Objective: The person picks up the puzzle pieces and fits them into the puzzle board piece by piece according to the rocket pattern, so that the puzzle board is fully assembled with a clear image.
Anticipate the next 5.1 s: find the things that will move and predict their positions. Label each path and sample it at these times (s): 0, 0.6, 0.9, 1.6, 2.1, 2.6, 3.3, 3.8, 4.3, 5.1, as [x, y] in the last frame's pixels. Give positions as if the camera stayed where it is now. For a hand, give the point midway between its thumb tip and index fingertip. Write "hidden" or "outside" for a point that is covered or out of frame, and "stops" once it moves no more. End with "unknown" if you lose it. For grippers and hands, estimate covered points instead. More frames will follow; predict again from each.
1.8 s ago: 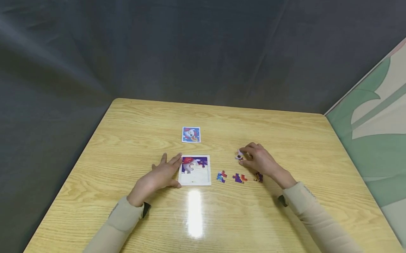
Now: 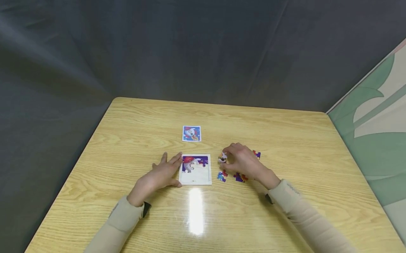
white puzzle piece with black and orange spots: [223, 159] [207, 163] [207, 163] [207, 163] [207, 164] [203, 167] [194, 168] stops
right hand: [226, 160] [212, 164] [212, 165] [211, 165] [212, 166] [207, 169] [199, 170] stops

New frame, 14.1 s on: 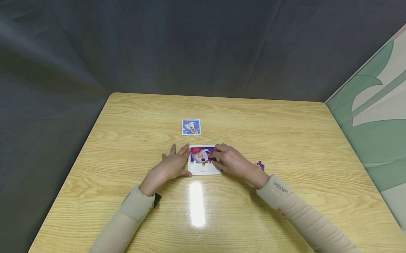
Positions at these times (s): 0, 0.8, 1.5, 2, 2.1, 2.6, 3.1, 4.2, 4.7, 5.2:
light blue and red puzzle piece: [225, 170] [225, 170] [225, 170] [225, 170] [225, 170] [224, 166] [224, 167] [217, 167] [198, 167] [195, 168]
right hand: [215, 161] [216, 161] [218, 159] [234, 162] [232, 166] [229, 167] [229, 167] [221, 168] [203, 168] [200, 168]

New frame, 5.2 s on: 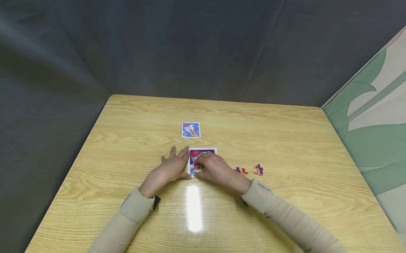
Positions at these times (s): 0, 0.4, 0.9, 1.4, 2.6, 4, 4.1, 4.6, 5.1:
right hand: [199, 171] [198, 171] [198, 170] [199, 170] [211, 165] [217, 165] stops

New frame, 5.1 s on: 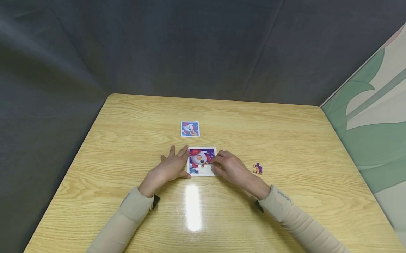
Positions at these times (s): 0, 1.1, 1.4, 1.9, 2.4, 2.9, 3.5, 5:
purple and orange-red puzzle piece: hidden hidden hidden [239, 170] [235, 172] [218, 181] [202, 169] [203, 169]
right hand: [216, 166] [214, 168] [223, 168] [244, 172] [239, 173] [223, 182] [206, 170] [216, 164]

